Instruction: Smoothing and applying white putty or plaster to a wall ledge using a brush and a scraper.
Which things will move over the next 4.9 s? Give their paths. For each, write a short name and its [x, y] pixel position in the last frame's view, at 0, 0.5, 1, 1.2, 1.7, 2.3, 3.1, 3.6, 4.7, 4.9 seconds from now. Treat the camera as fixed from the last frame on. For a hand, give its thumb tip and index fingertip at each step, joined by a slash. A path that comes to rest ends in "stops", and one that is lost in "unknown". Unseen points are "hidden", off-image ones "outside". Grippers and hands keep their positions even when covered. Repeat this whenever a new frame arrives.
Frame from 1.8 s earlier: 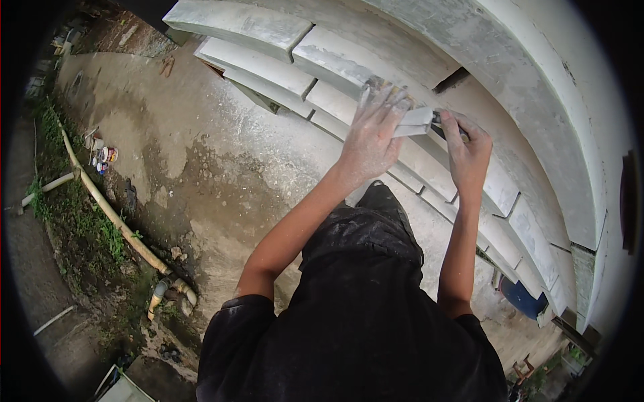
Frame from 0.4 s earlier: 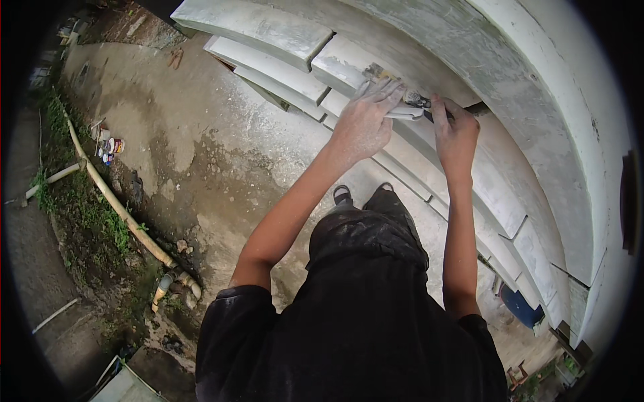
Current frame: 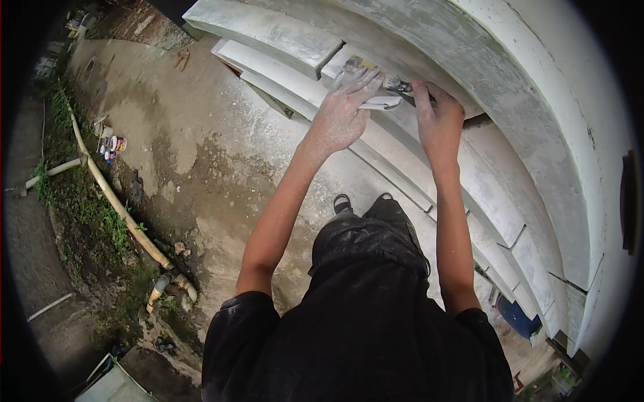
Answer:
putty scraper with black handle: [388, 81] [391, 83] [478, 202] [468, 180] [483, 195] [475, 187] [476, 184] [478, 184] [487, 198] [480, 191]
folded white sandpaper: [380, 103] [386, 98] [459, 229] [458, 206] [463, 221] [466, 218] [467, 204] [469, 207] [476, 223] [473, 217]
left hand: [364, 109]/[380, 74] [367, 109]/[381, 77] [443, 223]/[471, 198] [435, 207]/[460, 178] [440, 218]/[464, 185] [445, 223]/[462, 184] [445, 212]/[464, 174] [446, 211]/[465, 175] [450, 226]/[476, 190] [455, 222]/[470, 187]
right hand: [410, 80]/[411, 87] [415, 89]/[418, 91] [486, 219]/[491, 206] [474, 202]/[478, 181] [492, 227]/[495, 192] [484, 215]/[485, 186] [488, 212]/[481, 195] [486, 209]/[483, 192] [498, 217]/[496, 202] [497, 213]/[495, 199]

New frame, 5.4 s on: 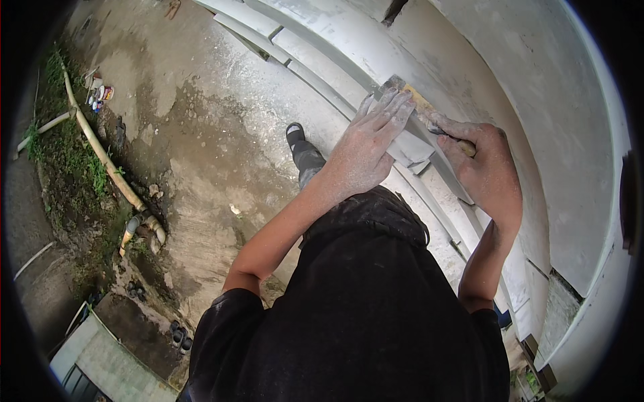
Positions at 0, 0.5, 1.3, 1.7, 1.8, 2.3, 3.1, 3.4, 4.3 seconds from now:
putty scraper with black handle: [427, 114] [416, 110] [437, 133] [429, 119] [427, 123] [424, 120] [412, 104] [420, 114] [405, 104]
folded white sandpaper: [411, 149] [402, 144] [414, 162] [410, 147] [410, 146] [409, 144] [398, 125] [403, 135] [393, 128]
left hand: [381, 151]/[407, 100] [375, 149]/[399, 95] [382, 161]/[412, 114] [380, 151]/[407, 101] unknown
right hand: [444, 140]/[443, 125] [431, 137]/[432, 107] [465, 168]/[443, 138] [459, 161]/[444, 125] [456, 167]/[442, 132] [453, 160]/[437, 128] [445, 151]/[427, 113] [446, 153]/[427, 114] [433, 148]/[416, 110]

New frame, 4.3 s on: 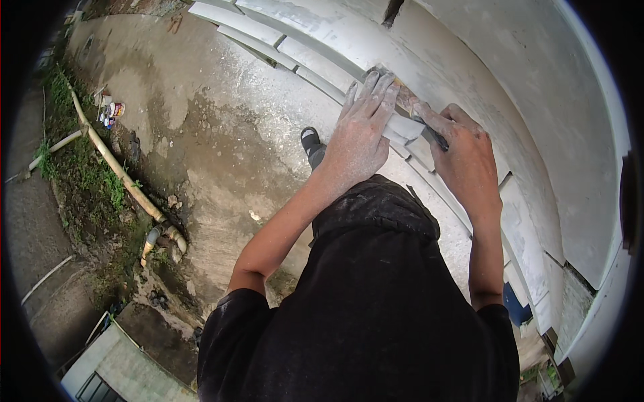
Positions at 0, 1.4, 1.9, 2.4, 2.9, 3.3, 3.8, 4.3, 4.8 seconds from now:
putty scraper with black handle: [412, 105] [471, 133] [477, 145] [473, 154] [471, 154] [470, 161] [467, 164] [471, 167] [489, 172]
folded white sandpaper: [402, 129] [413, 111] [372, 58] [335, 44] [376, 75] [405, 109] [409, 115] [413, 117] [332, 43]
left hand: [373, 135]/[390, 87] [404, 116]/[399, 91] [350, 55]/[346, 32] [369, 82]/[368, 58] [369, 90]/[371, 66] [362, 68]/[362, 44] [388, 107]/[396, 84] [385, 98]/[388, 74] [375, 85]/[372, 61]
right hand: [442, 146]/[423, 109] [481, 178]/[481, 138] [483, 186]/[487, 154] [480, 194]/[484, 162] [478, 194]/[484, 162] [475, 199]/[481, 164] [471, 204]/[479, 167] [470, 204]/[481, 172] [479, 201]/[498, 178]

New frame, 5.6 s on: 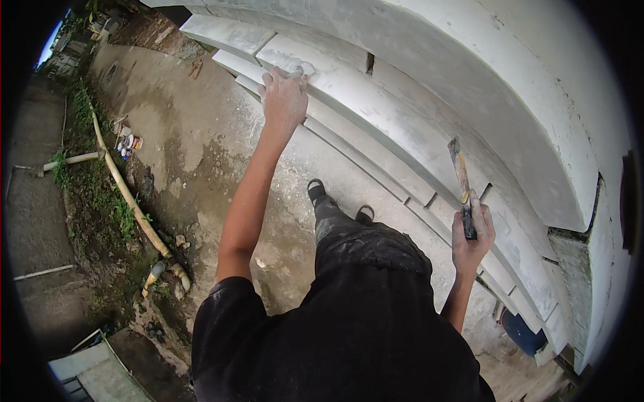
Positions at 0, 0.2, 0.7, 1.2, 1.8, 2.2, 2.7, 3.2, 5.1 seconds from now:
putty scraper with black handle: [464, 188] [454, 184] [446, 180] [452, 162] [443, 148] [444, 151] [436, 134] [459, 136] [459, 133]
folded white sandpaper: [300, 70] [398, 125] [410, 145] [353, 124] [374, 152] [383, 154] [372, 154] [453, 148] [459, 151]
left hand: [326, 86]/[319, 76] [386, 129]/[384, 112] [399, 153]/[401, 134] [350, 134]/[351, 134] [383, 161]/[378, 158] [392, 162]/[387, 156] [379, 161]/[374, 155] [453, 159]/[444, 120] [463, 156]/[449, 113]
right hand: [460, 217]/[472, 190] [452, 214]/[462, 187] [447, 207]/[455, 182] [455, 191]/[466, 164] [447, 174]/[453, 151] [447, 173]/[452, 151] [440, 163]/[448, 140] [458, 181]/[470, 155] [457, 168]/[466, 142]

